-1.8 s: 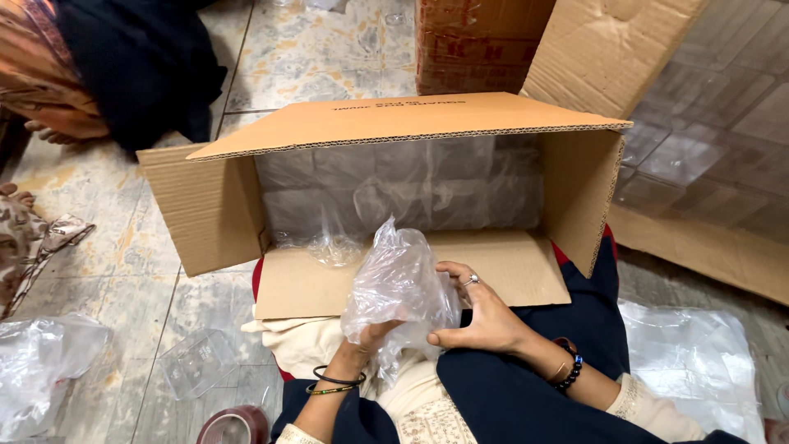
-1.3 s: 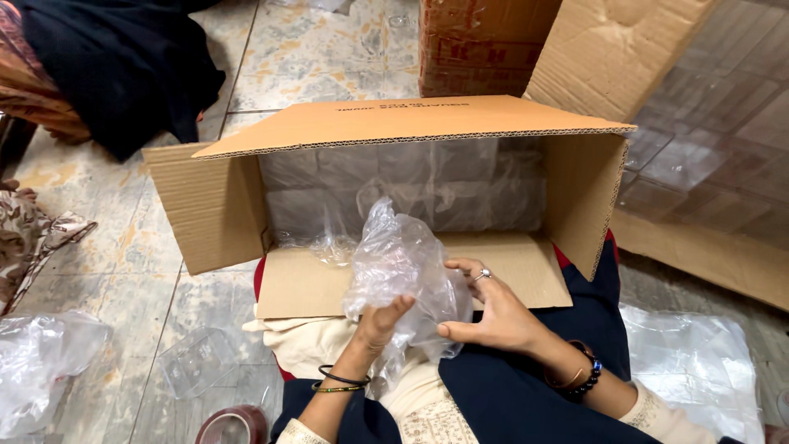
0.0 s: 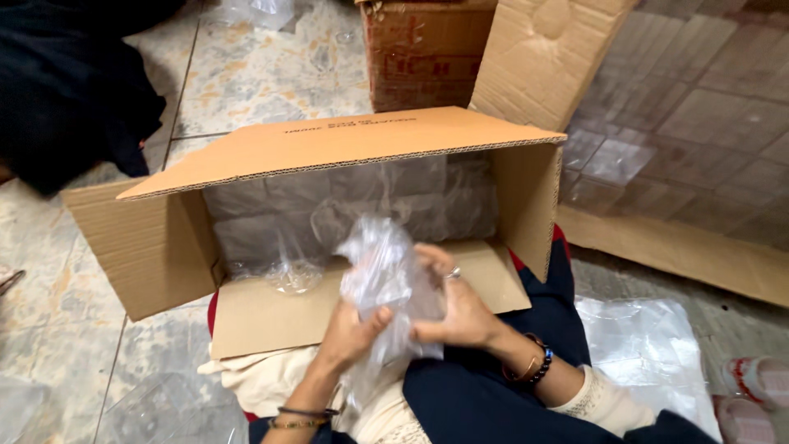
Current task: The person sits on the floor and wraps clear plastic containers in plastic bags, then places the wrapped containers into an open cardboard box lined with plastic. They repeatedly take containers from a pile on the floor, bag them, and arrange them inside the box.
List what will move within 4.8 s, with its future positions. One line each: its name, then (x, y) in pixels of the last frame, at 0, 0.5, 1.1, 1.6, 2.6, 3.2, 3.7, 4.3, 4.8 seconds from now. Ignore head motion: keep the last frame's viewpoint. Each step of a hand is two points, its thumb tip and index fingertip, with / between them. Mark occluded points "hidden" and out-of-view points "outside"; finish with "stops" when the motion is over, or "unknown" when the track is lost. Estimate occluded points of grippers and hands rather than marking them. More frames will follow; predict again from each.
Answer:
clear square plastic container: (417, 296) (470, 168) (470, 161) (466, 171) hidden hidden hidden hidden hidden
clear square plastic container: (154, 407) (154, 407) (154, 407) (154, 407) (154, 407) (151, 394) (241, 301) (371, 233) (359, 230)
clear plastic bag: (380, 290) (358, 299) (363, 300) (362, 295) (376, 267) (184, 413) (207, 349) (311, 282) (333, 267)
left hand: (396, 308)/(378, 250) (363, 267)/(360, 255) (368, 266)/(361, 257) (366, 265)/(358, 244) (364, 243)/(366, 239) (187, 369)/(122, 408) (173, 348)/(239, 280) (291, 262)/(302, 257) (298, 262)/(297, 257)
right hand: (412, 327)/(425, 247) (437, 160)/(484, 132) (433, 158)/(492, 121) (439, 170)/(466, 139) (419, 198)/(431, 182) (361, 244)/(363, 221) (360, 257)/(356, 221) (382, 236)/(397, 208) (366, 243)/(357, 237)

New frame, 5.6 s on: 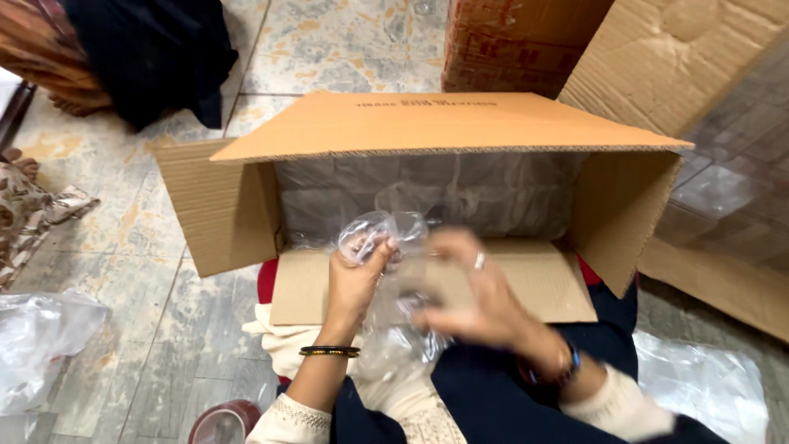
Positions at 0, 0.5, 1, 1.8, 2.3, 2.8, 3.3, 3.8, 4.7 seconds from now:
clear square plastic container: (425, 226) (425, 226) (425, 226) (424, 251) (418, 276) (347, 286) (371, 340) (386, 281) (317, 217)
clear plastic bag: (388, 284) (392, 284) (444, 364) (415, 254) (413, 344) (318, 291) (334, 350) (376, 300) (311, 223)
left hand: (391, 246)/(389, 243) (389, 263)/(394, 255) (350, 259)/(360, 276) (372, 250)/(381, 252) (384, 264)/(397, 271) (470, 327)/(447, 328) outside/(423, 434) (390, 435)/(342, 415) (318, 257)/(317, 238)
right hand: (421, 321)/(426, 248) (442, 245)/(441, 253) (532, 289)/(534, 282) (440, 254)/(433, 256) (441, 239)/(434, 237) (405, 313)/(373, 246) (392, 340)/(351, 313) (404, 301)/(398, 248) (328, 228)/(337, 213)

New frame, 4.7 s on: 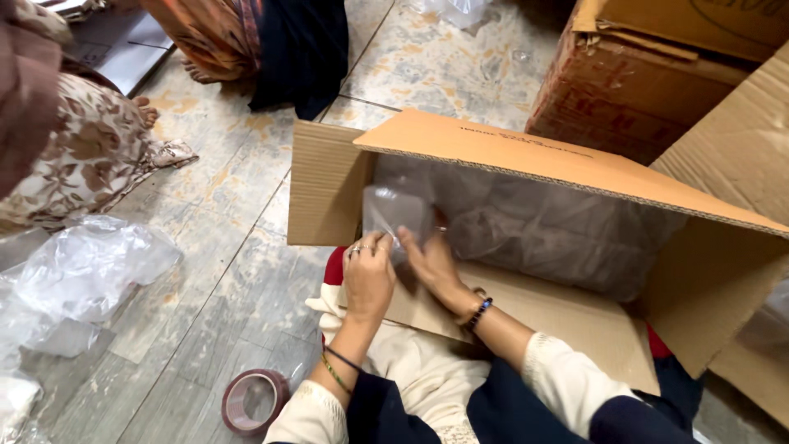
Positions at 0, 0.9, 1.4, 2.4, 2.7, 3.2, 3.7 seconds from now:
open cardboard box with orange printed flap: (518, 234) (511, 245) (524, 214) (520, 142) (520, 136) (442, 140) (395, 175)
clear square plastic container: (397, 218) (387, 227) (406, 215) (403, 144) (403, 144) (403, 144) hidden
clear plastic bag: (394, 222) (377, 234) (396, 219) (395, 148) (395, 148) (395, 148) hidden
left hand: (386, 255)/(390, 238) (379, 269)/(351, 259) (403, 262)/(378, 261) (408, 220)/(407, 219) (407, 208)/(394, 191) (425, 211)/(409, 207) (58, 279)/outside
right hand: (403, 231)/(410, 220) (390, 255)/(380, 199) (400, 225)/(398, 175) (499, 200)/(489, 136) (542, 214)/(553, 178) unknown

